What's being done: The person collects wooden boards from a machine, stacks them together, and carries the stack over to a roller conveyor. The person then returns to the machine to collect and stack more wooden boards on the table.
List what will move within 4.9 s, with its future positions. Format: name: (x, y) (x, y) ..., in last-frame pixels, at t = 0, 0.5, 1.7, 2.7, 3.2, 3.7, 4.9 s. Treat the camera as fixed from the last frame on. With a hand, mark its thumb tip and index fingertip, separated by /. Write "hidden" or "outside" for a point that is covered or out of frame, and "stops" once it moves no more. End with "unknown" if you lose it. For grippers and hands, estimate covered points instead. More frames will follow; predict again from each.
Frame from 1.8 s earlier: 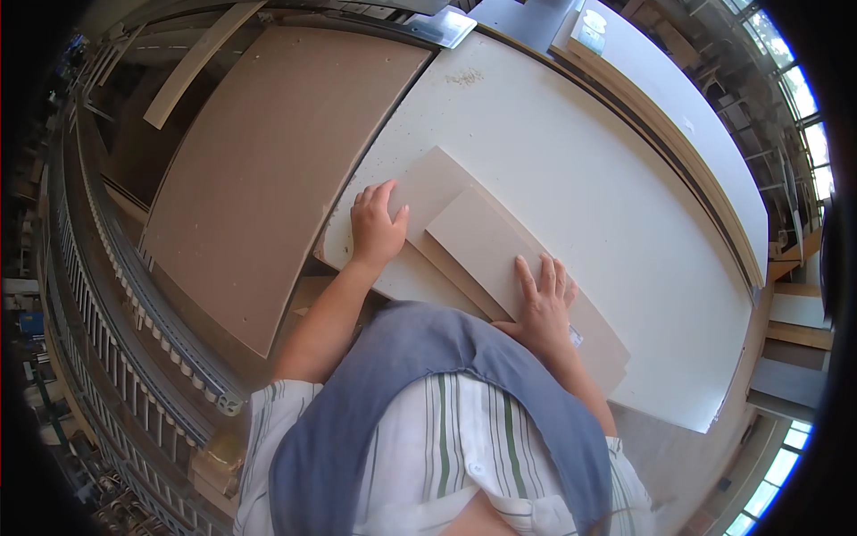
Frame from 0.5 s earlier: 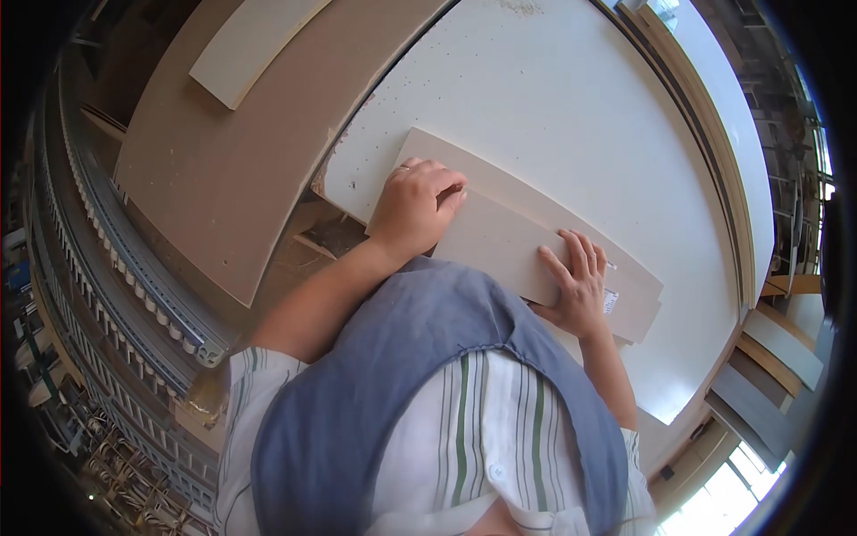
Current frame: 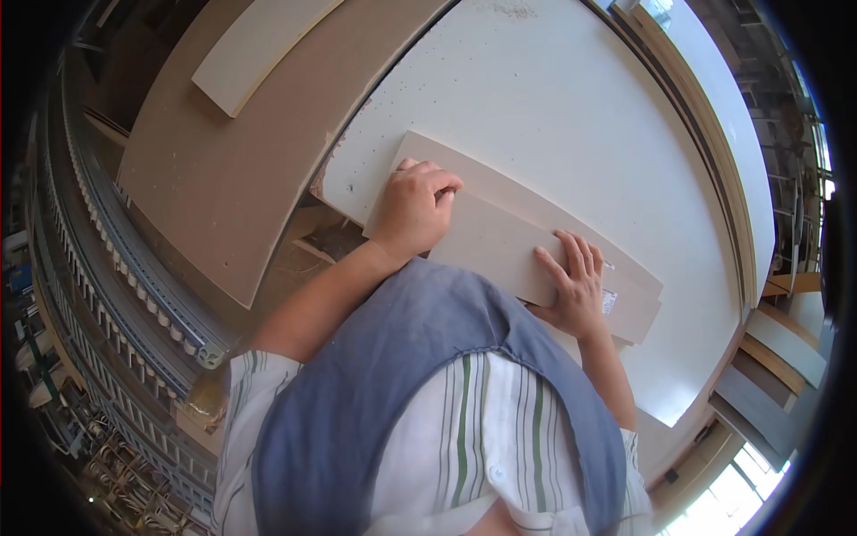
long beige labeled board: (268, 35) outside (274, 138) (554, 246) (553, 237) (547, 233) (547, 233)
long beige labeled board: hidden hidden hidden hidden hidden outside (204, 208)
left hand: (442, 198)/(454, 192) (288, 58)/(258, 25) (196, 280)/(180, 270) (424, 187)/(426, 127) (440, 195)/(431, 128) (277, 57)/(240, 19) (180, 318)/(176, 322)
right hand: (528, 312)/(534, 251) (528, 295)/(535, 231) (395, 14)/(415, 28) (655, 329)/(653, 328) (668, 314)/(673, 312) (673, 234)/(694, 221) (341, 17)/(376, 26)

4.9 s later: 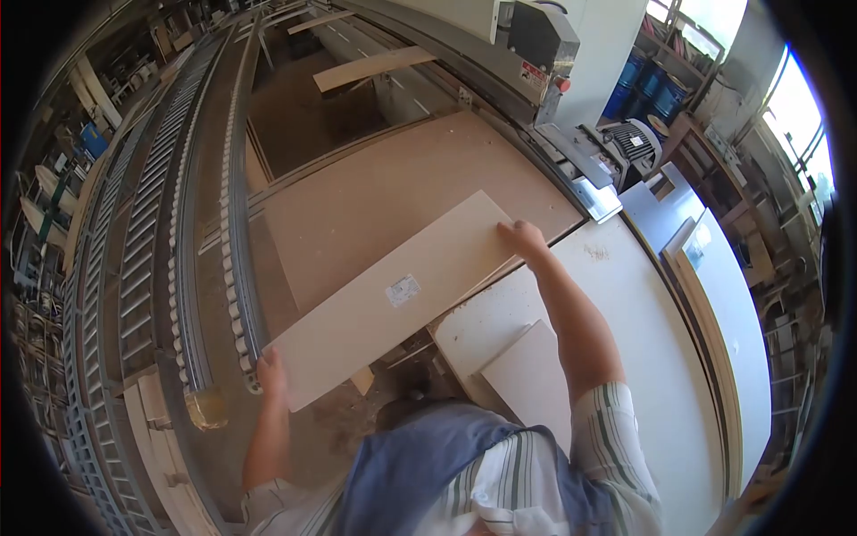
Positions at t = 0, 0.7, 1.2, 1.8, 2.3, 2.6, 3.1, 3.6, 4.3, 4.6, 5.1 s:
long beige labeled board: (395, 295) (592, 415) (584, 420) (566, 385) (566, 385) (566, 385) (566, 385) (566, 385) hidden hidden hidden
long beige labeled board: (375, 66) (375, 66) (375, 66) (474, 163) (478, 207) (443, 268) (394, 300) (528, 362) (579, 423) (568, 416) (569, 413)
long beige labeled board: (319, 21) (319, 21) (319, 21) (319, 21) (319, 21) (319, 21) (319, 21) (319, 21) (319, 21) (319, 21) (470, 178)
left hand: (264, 339)/(250, 338) (506, 317)/(507, 300) (535, 347)/(532, 332) (418, 180)/(396, 157) (399, 229)/(381, 210) (346, 304)/(332, 278) (281, 363)/(290, 361) (356, 294)/(377, 284) (540, 336)/(544, 332) (516, 320)/(514, 307) (390, 196)/(396, 211)
right hand: (500, 223)/(515, 238) (665, 494)/(648, 512) (637, 503)/(629, 510) (671, 462)/(671, 468) (624, 309)/(626, 307) (550, 236)/(562, 228) (485, 211)/(509, 215) (693, 368)/(691, 383) (637, 508)/(631, 503) (651, 496)/(640, 494) (686, 463)/(683, 454)

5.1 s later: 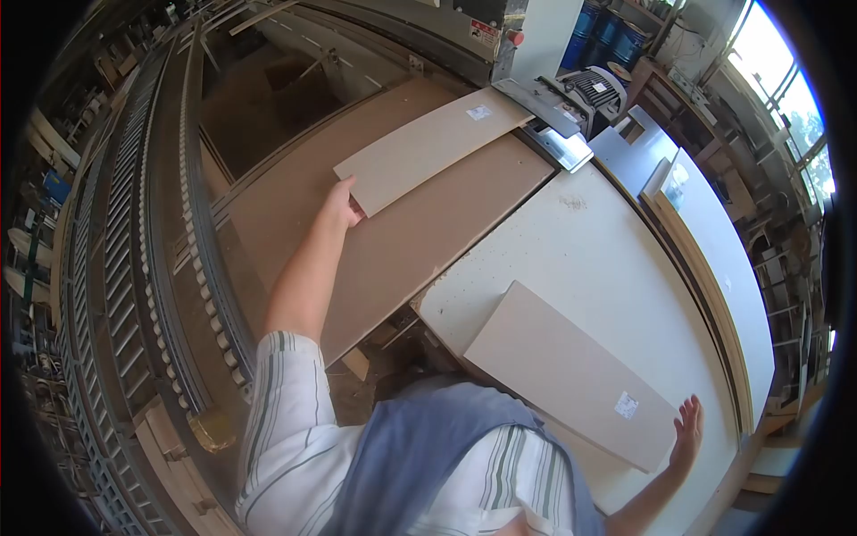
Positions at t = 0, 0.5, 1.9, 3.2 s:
long beige labeled board: (431, 145) (414, 194) (664, 402) (623, 485)
left hand: (351, 177)/(359, 190) (307, 240)/(319, 230) (510, 301)/(502, 296) (431, 473)/(439, 464)
right hand: (697, 407)/(692, 397) (573, 220)/(552, 233) (686, 439)/(673, 438) (697, 366)/(681, 356)

